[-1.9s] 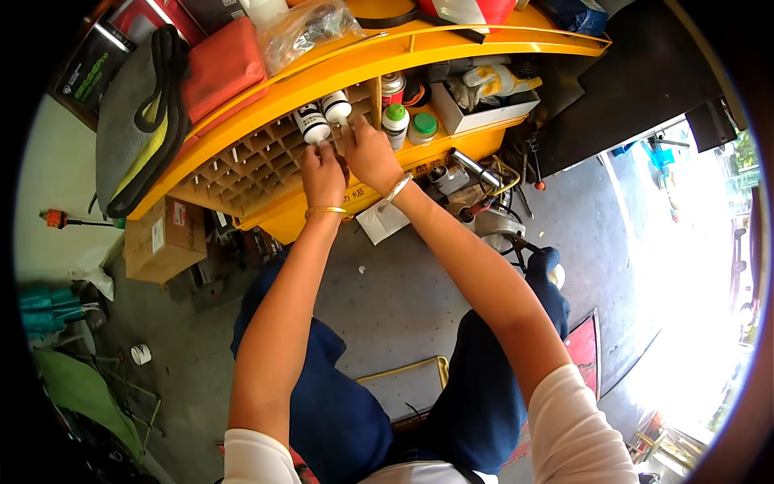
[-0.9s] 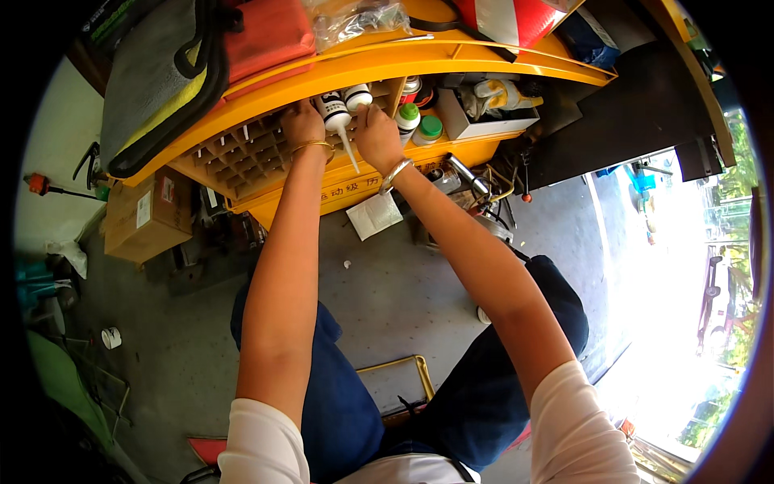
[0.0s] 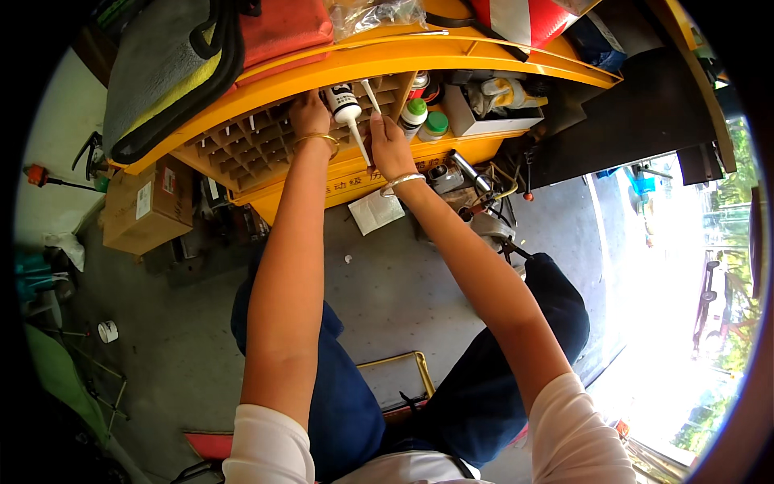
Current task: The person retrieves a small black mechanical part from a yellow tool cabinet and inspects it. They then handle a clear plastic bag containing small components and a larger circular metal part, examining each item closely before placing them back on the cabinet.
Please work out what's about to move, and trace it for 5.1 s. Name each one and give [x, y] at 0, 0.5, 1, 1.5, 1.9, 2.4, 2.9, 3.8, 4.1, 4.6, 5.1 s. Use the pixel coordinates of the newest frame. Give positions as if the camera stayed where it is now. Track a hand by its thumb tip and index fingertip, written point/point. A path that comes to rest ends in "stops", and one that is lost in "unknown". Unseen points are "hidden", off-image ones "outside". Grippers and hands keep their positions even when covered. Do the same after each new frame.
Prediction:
right hand: [375, 111]/[369, 134] [369, 79]/[361, 101] [370, 80]/[362, 107] [354, 120]/[351, 137] [347, 115]/[346, 133] [350, 114]/[346, 134] [345, 110]/[343, 127] [333, 97]/[340, 124] [340, 116]/[343, 147] [329, 95]/[328, 120] [334, 100]/[354, 114]

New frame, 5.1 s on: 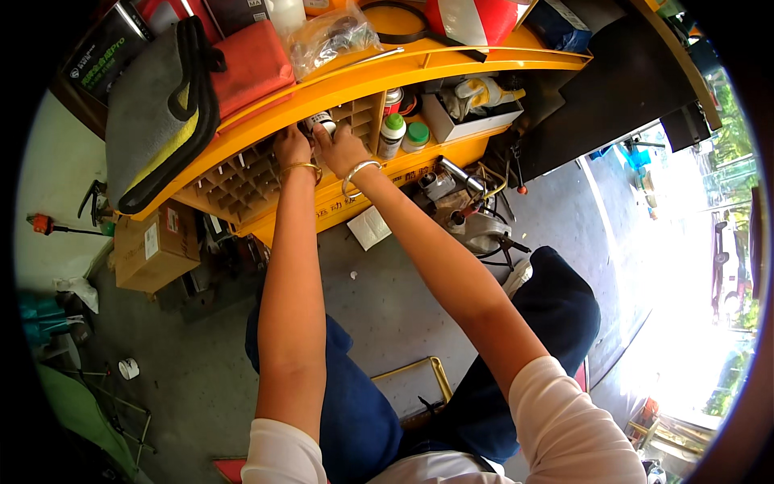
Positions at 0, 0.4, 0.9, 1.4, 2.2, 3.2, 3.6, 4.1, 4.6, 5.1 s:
left hand: [288, 112]/[300, 122] [287, 113]/[297, 121] [285, 111]/[298, 116] [289, 113]/[295, 119] [290, 110]/[294, 118] [286, 115]/[293, 115] [283, 118]/[282, 115] [279, 111]/[290, 118] stops
right hand: [314, 127]/[336, 137] [306, 129]/[336, 130] [303, 127]/[328, 129] [323, 115]/[313, 142] [325, 115]/[313, 143] [311, 122]/[328, 140] [317, 126]/[323, 140] [322, 140]/[329, 152] [317, 126]/[322, 141] [314, 123]/[320, 136]

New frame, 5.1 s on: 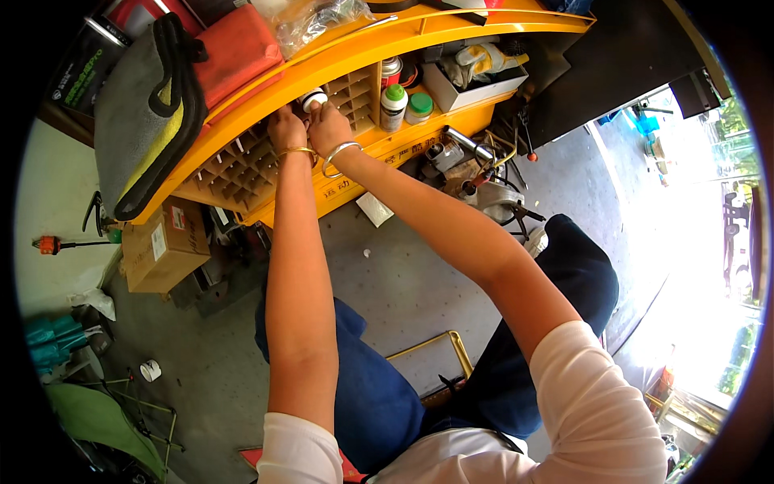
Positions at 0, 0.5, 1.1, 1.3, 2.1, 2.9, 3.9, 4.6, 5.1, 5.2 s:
white gear oil tube with nozzle: [313, 99] [324, 97] [323, 93] [323, 97] [320, 110] [324, 113] [340, 141] [328, 138] [319, 104] [320, 108]
left hand: [278, 95]/[289, 96] [291, 101]/[297, 100] [197, 179]/[173, 175] [194, 178]/[183, 176] [199, 176]/[187, 173] [198, 173]/[182, 169] [197, 172]/[183, 167] [197, 172]/[181, 165] [197, 172]/[185, 168] [199, 173]/[187, 169]
right hand: [311, 102]/[319, 115] [318, 102]/[321, 113] [323, 97]/[326, 106] [325, 102]/[328, 116] [325, 121]/[325, 138] [319, 131]/[344, 139] [342, 178]/[365, 166] [333, 173]/[356, 170] [301, 119]/[334, 117] [312, 124]/[330, 135]

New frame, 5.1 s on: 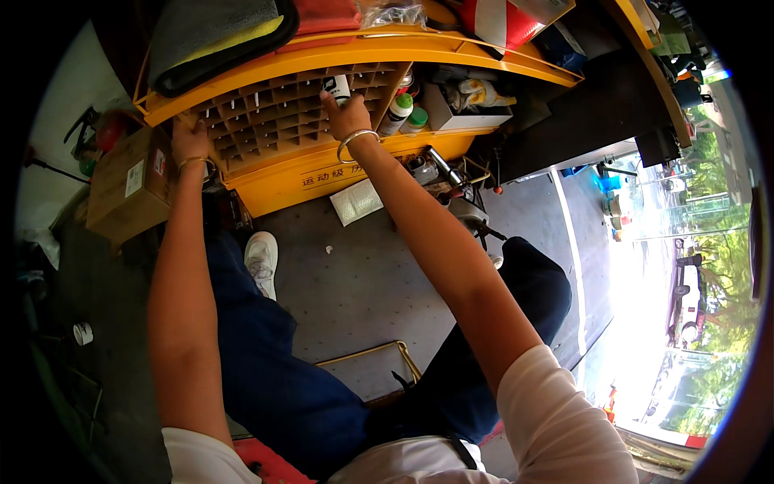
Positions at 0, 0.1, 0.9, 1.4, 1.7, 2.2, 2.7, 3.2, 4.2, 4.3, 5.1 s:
left hand: [199, 119]/[188, 111] [201, 120]/[190, 113] [201, 120]/[189, 110] [201, 119]/[186, 109] [202, 120]/[187, 112] [206, 123]/[186, 120] [244, 166]/[238, 171] [395, 199]/[392, 200] [457, 233]/[457, 234] [459, 235]/[459, 236] [461, 159]/[473, 149]
right hand: [320, 96]/[345, 106] [329, 103]/[337, 119] [335, 79]/[330, 96] [341, 87]/[334, 104] [338, 78]/[331, 95] [342, 94]/[343, 118] [395, 184]/[395, 191] [455, 227]/[451, 248] [447, 253]/[441, 266] [447, 253]/[441, 266] [455, 263]/[453, 248]

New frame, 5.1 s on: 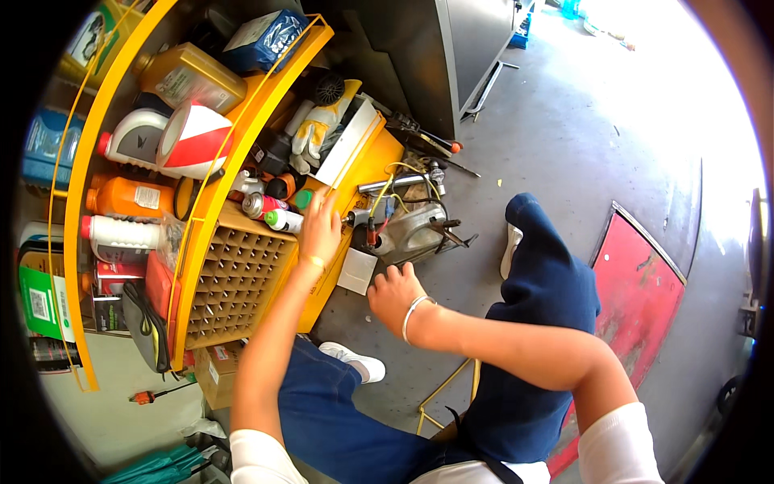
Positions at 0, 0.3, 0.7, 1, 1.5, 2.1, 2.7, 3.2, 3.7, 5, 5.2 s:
black metal clamp bracket: hidden hidden hidden hidden hidden hidden hidden hidden hidden [321, 158] [326, 199]
left hand: [337, 215]/[338, 194] [328, 150]/[339, 129] [316, 153]/[329, 138] [312, 153]/[323, 134] [294, 141]/[318, 128] [292, 142]/[315, 125] [293, 152]/[319, 143] [289, 151]/[315, 142] [288, 151]/[316, 140] [300, 155]/[310, 139] [299, 199]/[302, 176]
right hand: [390, 313]/[383, 298] [400, 341]/[388, 327] [407, 322]/[397, 309] [394, 311]/[390, 298] [368, 185]/[354, 167] [350, 145]/[330, 138] [351, 136]/[327, 130] [326, 161]/[323, 155] [324, 162]/[322, 153] [325, 155]/[324, 150] [324, 187]/[327, 190]

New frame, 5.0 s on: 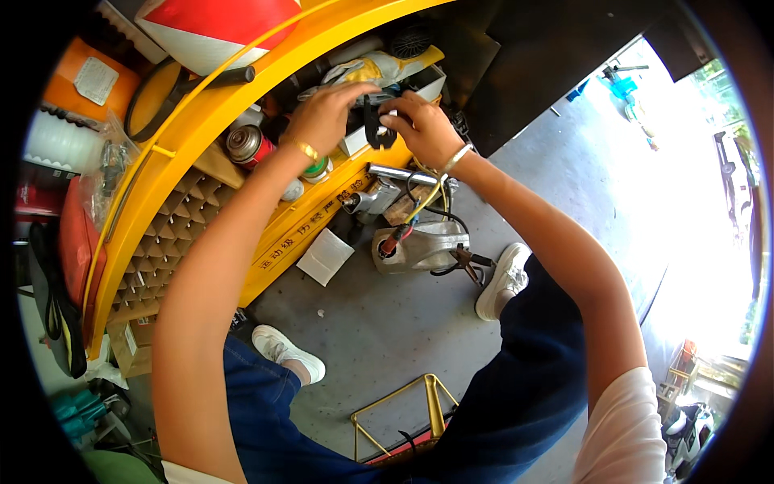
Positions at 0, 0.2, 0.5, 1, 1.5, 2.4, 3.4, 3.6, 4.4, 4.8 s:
black metal clamp bracket: [376, 121] [393, 193] [368, 328] [348, 397] [362, 405] [395, 400] [346, 368] [352, 371] [346, 367] [355, 341]
left hand: [348, 103]/[374, 89] [357, 178]/[374, 144] [359, 362]/[366, 320] [329, 410]/[352, 381] [327, 420]/[362, 381] [364, 419]/[356, 370] [291, 359]/[310, 333] [298, 362]/[320, 326] [296, 361]/[313, 342] [322, 339]/[324, 315]
right hand: [385, 121]/[384, 112] [407, 180]/[393, 178] [389, 337]/[369, 318] [380, 413]/[364, 341] [387, 422]/[384, 385] [406, 393]/[425, 395] [399, 376]/[365, 357] [402, 364]/[366, 368] [390, 361]/[348, 379] [394, 334]/[364, 342]

